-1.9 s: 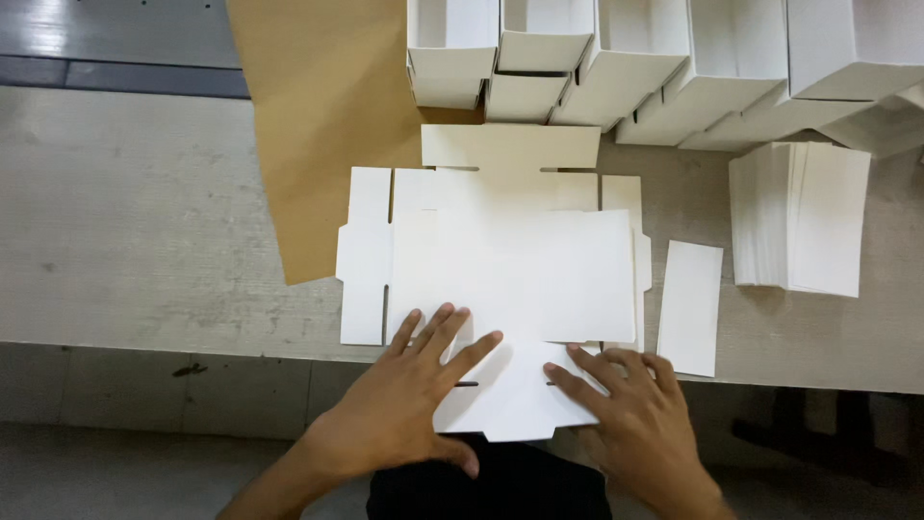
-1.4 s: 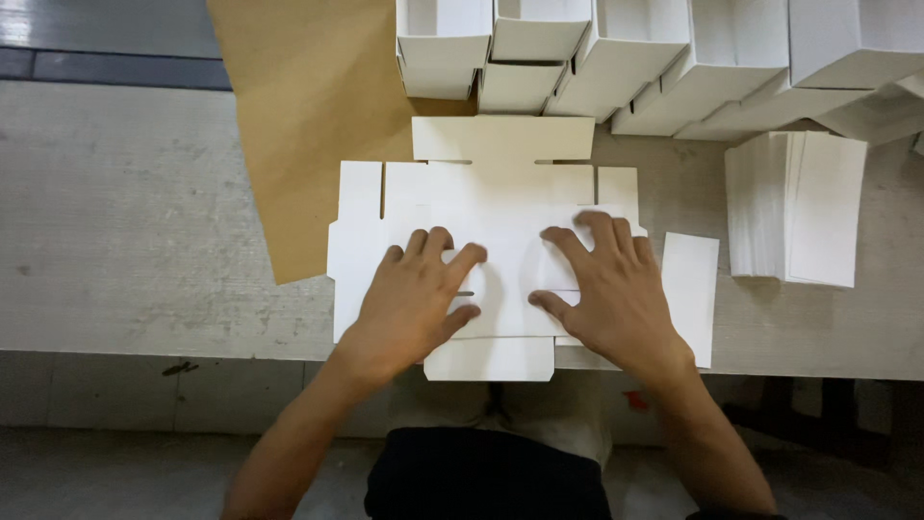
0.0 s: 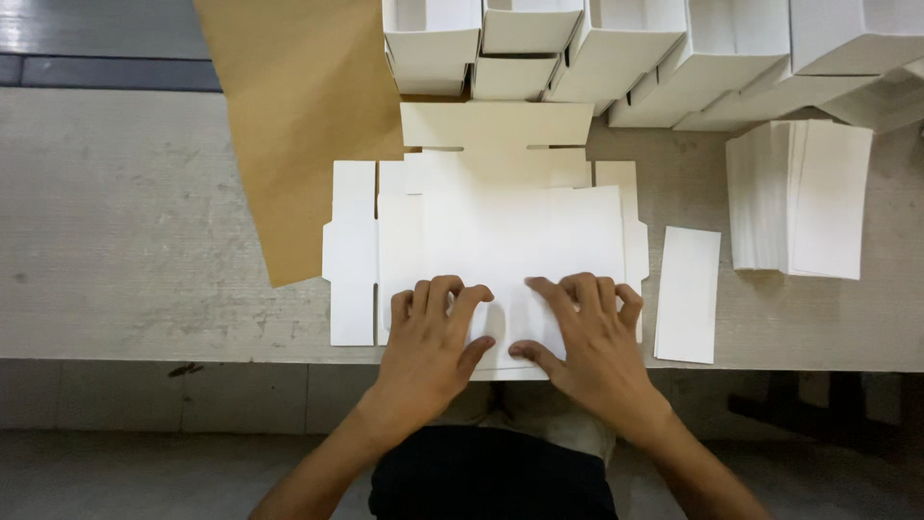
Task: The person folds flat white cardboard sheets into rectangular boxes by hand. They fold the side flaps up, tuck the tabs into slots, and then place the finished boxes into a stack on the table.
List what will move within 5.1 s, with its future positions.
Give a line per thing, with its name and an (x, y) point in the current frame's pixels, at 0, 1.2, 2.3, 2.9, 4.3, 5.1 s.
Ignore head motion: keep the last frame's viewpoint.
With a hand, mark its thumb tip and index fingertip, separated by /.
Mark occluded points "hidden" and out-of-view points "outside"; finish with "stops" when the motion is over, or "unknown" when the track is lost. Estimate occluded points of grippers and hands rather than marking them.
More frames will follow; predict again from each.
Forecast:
white cardboard box blank (folds into a box): (500, 251) (502, 251) (500, 281) (503, 256) (505, 325) (507, 327)
left hand: (488, 336)/(485, 299) (492, 372)/(488, 332) (445, 332)/(445, 314) (440, 375)/(479, 343) (409, 292)/(423, 315) (465, 376)/(440, 351)
right hand: (510, 348)/(534, 284) (515, 380)/(519, 326) (553, 434)/(540, 424) (495, 360)/(481, 332) (625, 333)/(556, 323) (580, 379)/(567, 347)

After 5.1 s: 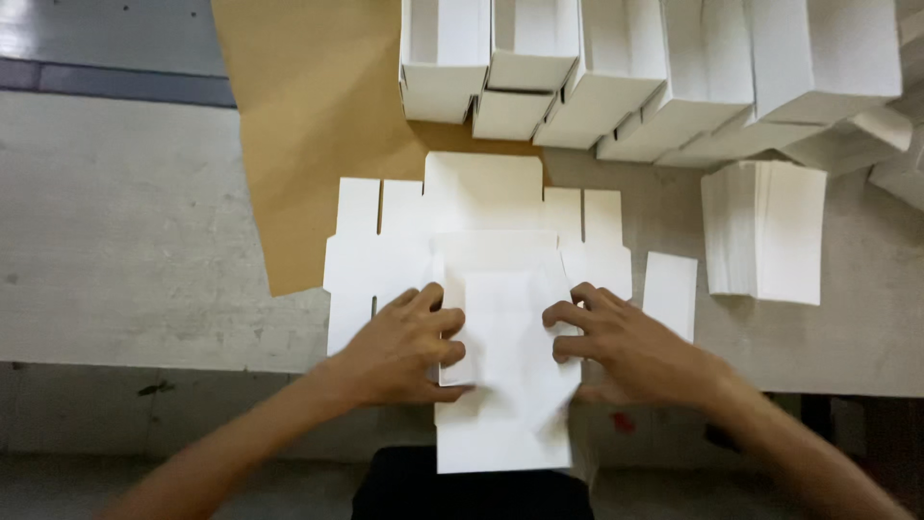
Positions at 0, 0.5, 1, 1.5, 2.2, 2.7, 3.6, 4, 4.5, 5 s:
white cardboard box blank (folds into a box): (502, 344) (504, 302) (508, 289) (513, 283) (519, 250) (514, 243) (510, 245) (509, 240) (507, 245) (529, 285)
left hand: (461, 390)/(437, 365) (473, 337)/(451, 326) (465, 316)/(490, 290) (471, 319)/(481, 316) (459, 312)/(485, 272) (467, 308)/(466, 255) (558, 256)/(559, 236) (471, 323)/(469, 285) (482, 319)/(449, 311) (437, 325)/(462, 308)
right hand: (571, 396)/(558, 364) (554, 322)/(537, 316) (558, 359)/(536, 311) (577, 336)/(536, 303) (583, 305)/(572, 286) (579, 297)/(572, 261) (565, 301)/(568, 264) (564, 299)/(568, 268) (548, 312)/(576, 296) (544, 384)/(516, 364)

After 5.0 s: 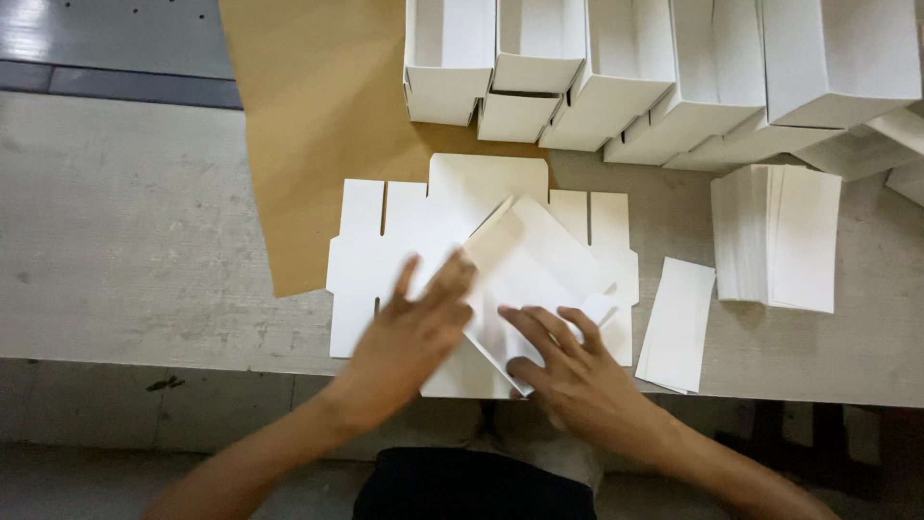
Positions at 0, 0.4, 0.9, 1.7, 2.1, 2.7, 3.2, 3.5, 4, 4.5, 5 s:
white cardboard box blank (folds into a box): (531, 289) (514, 288) (515, 286) (503, 287) (495, 264) (496, 263) (498, 263) (498, 264) (513, 316) (523, 300) (516, 308)
left hand: (438, 330)/(464, 313) (473, 351)/(476, 346) (471, 351)/(473, 345) (458, 378)/(464, 360) (498, 376)/(500, 319) (515, 362)/(495, 347) (510, 354)/(488, 351) (489, 358)/(480, 360) (497, 413)/(486, 354) (473, 363)/(460, 330) (482, 317)/(459, 319)
right hand: (546, 389)/(518, 369) (500, 390)/(515, 357) (510, 394)/(512, 363) (609, 348)/(575, 332) (520, 347)/(521, 333) (524, 344)/(522, 330) (533, 340)/(520, 328) (557, 320)/(583, 283) (540, 411)/(537, 361) (507, 363)/(499, 349) (533, 332)/(532, 293)

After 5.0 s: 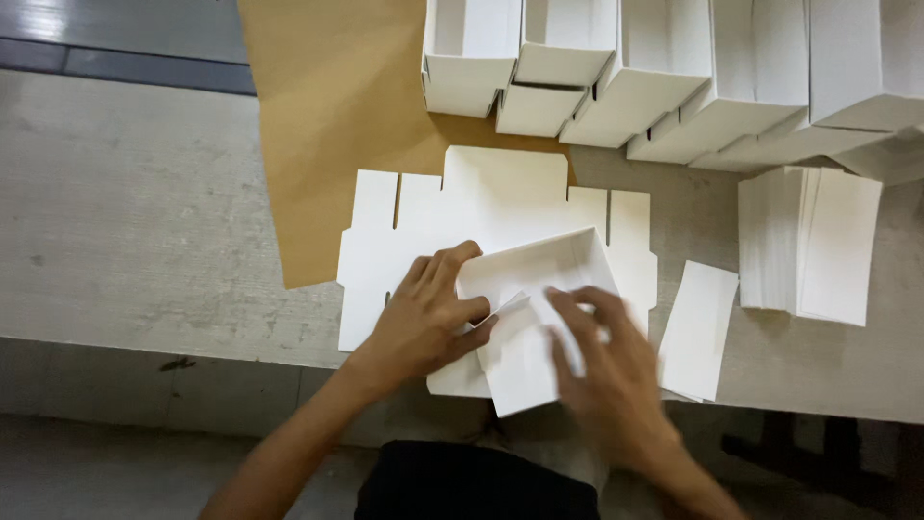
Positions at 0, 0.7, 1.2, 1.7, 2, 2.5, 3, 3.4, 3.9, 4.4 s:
white cardboard box blank (folds into a box): (531, 306) (537, 321) (522, 300) (522, 293) (527, 298) (529, 296) (528, 296) (534, 283) (533, 263) (526, 258)
left hand: (495, 314)/(472, 316) (493, 324)/(459, 318) (483, 287)/(461, 278) (499, 340)/(463, 285) (463, 317)/(473, 284) (501, 306)/(504, 282) (474, 408)/(507, 297) (480, 348)/(502, 288) (478, 306)/(500, 287) (482, 309)/(490, 259)
right hand: (548, 332)/(550, 292) (606, 363)/(597, 328) (583, 352)/(584, 307) (551, 314)/(584, 289) (557, 280)/(594, 289) (575, 286)/(552, 287) (570, 367)/(550, 298) (597, 414)/(549, 283) (565, 283)/(552, 275) (565, 261)/(589, 247)

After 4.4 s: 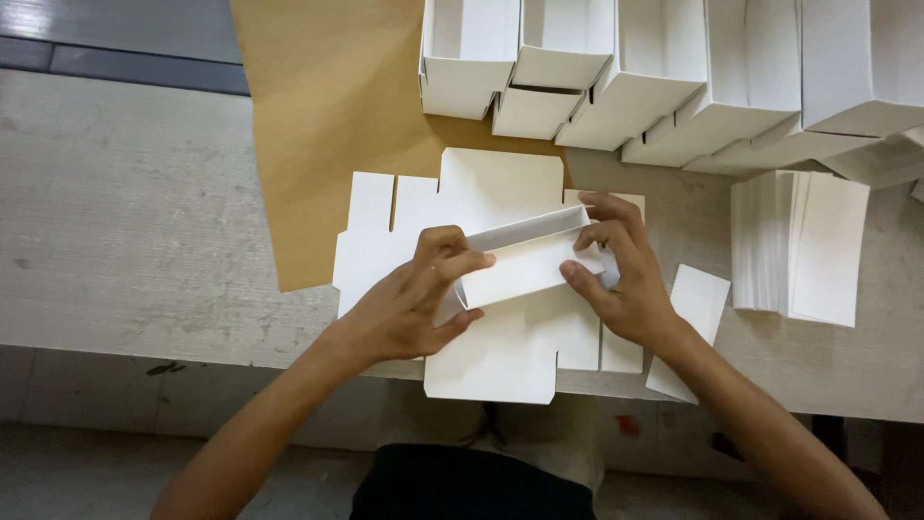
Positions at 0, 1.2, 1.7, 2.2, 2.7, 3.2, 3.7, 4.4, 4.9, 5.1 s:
white cardboard box blank (folds into a box): (524, 260) (527, 259) (505, 278) (498, 286) (498, 290) (534, 279) (532, 279) (541, 301) (582, 346) (613, 343)
left hand: (480, 311)/(488, 261) (487, 304)/(460, 298) (458, 297)/(461, 295) (467, 283)/(467, 293) (466, 298)/(468, 299) (480, 349)/(490, 329) (507, 357)/(493, 334) (482, 351)/(486, 344) (508, 298)/(528, 314) (550, 292)/(567, 298)
right hand: (563, 264)/(586, 249) (559, 309)/(582, 281) (532, 342)/(541, 325) (507, 367)/(526, 336) (509, 363)/(537, 356) (524, 356)/(524, 328) (537, 334)/(530, 317) (528, 348)/(526, 328) (627, 428)/(663, 363) (689, 399)/(685, 374)

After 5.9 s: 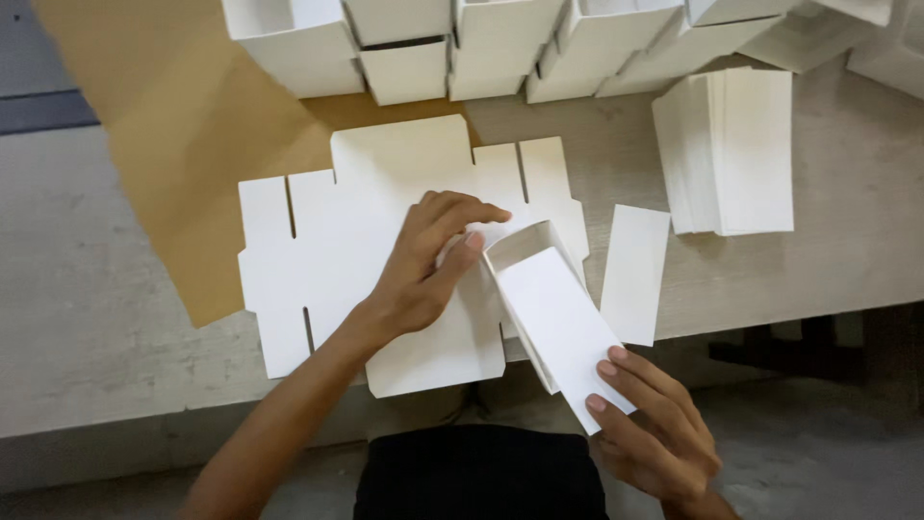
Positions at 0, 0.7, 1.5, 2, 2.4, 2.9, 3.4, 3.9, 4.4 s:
white cardboard box blank (folds into a box): (537, 306) (544, 300) (556, 303) (540, 308) (672, 5) outside stops
narrow white insert card: (566, 335) (549, 304) (556, 307) (544, 312) (677, 18) outside hidden hidden hidden
left hand: (476, 235)/(504, 220) (493, 243)/(503, 240) (508, 233)/(518, 224) (547, 243)/(512, 228) (307, 66)/(307, 126) (527, 207)/(505, 207) (445, 354)/(408, 270) (399, 406)/(383, 330) (405, 414)/(402, 362)
right hand: (601, 412)/(592, 402) (538, 382)/(536, 348) (542, 384)/(550, 368) (564, 377)/(536, 376) (608, 190)/(628, 158) (602, 103)/outside (464, 387)/(446, 326) (463, 397)/(447, 331) (480, 324)/(457, 281)

